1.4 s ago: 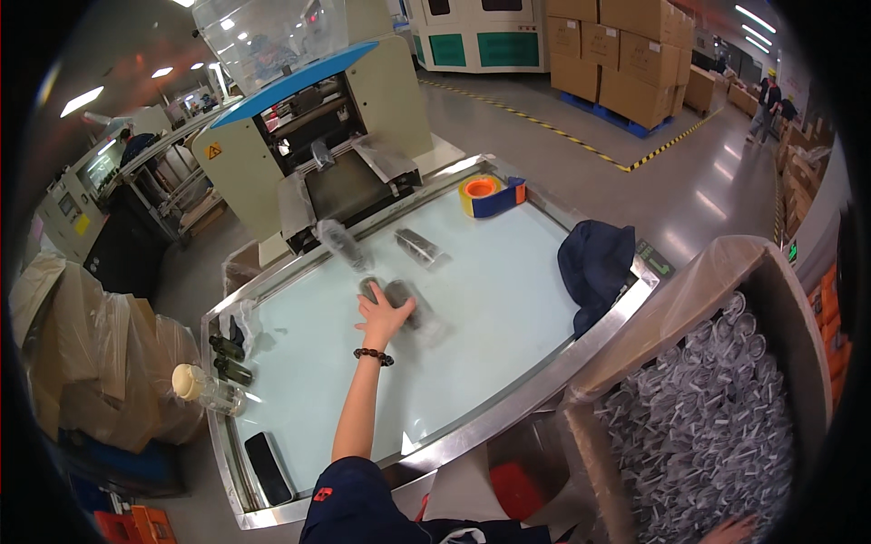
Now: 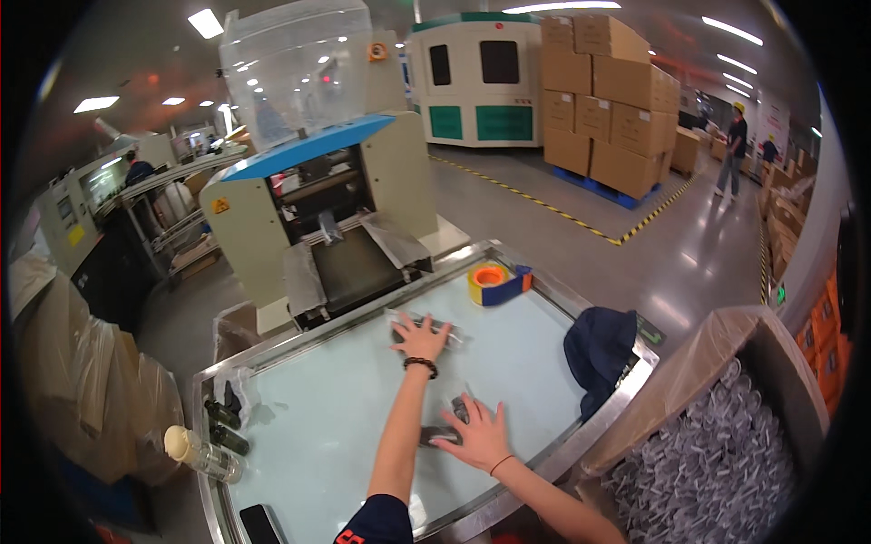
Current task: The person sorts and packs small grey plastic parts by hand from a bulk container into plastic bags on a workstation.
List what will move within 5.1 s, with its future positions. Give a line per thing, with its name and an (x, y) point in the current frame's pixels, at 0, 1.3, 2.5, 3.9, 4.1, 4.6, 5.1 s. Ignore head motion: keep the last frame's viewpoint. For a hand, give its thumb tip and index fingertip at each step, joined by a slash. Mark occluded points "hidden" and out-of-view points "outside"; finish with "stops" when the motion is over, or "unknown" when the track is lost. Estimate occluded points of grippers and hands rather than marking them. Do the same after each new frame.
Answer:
pair of bagged grey plastic parts: (450, 423) (547, 431) hidden hidden hidden hidden hidden
pair of bagged grey plastic parts: (421, 330) (427, 419) hidden hidden hidden hidden hidden
bagged grey plastic part: hidden hidden (407, 381) (407, 381) (391, 367) (494, 444) (494, 410)
pair of bagged grey plastic parts: hidden hidden hidden (416, 458) (416, 458) (416, 458) (322, 359)
left hand: (448, 326)/(428, 317) (434, 451)/(431, 404) unknown
right hand: (437, 442)/(447, 415) (537, 464)/(560, 415) unknown

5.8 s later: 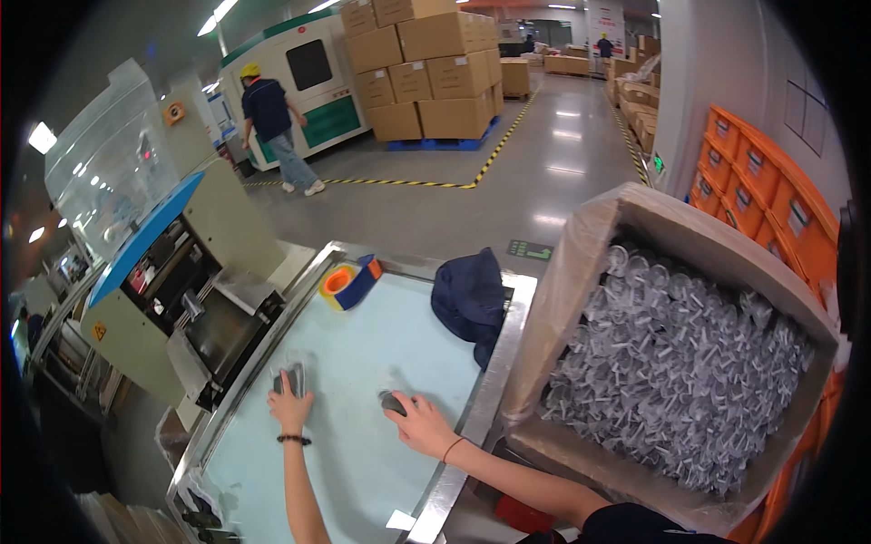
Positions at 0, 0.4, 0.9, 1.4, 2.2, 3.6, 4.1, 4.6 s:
bagged grey plastic part: (396, 404) (481, 428) (739, 300) hidden hidden hidden hidden hidden
pair of bagged grey plastic parts: (290, 381) (383, 446) (750, 308) (729, 278) hidden hidden hidden hidden
left hand: (311, 397)/(279, 371) (366, 456)/(333, 412) (631, 347)/(647, 287) (725, 294)/(701, 278) (715, 305)/(719, 280) (631, 373)/(645, 348) stops
right hand: (405, 426)/(389, 411) (476, 450)/(484, 428) (721, 311)/(726, 286) (736, 318)/(737, 298) (707, 328)/(721, 295) (610, 434)/(608, 411) stops

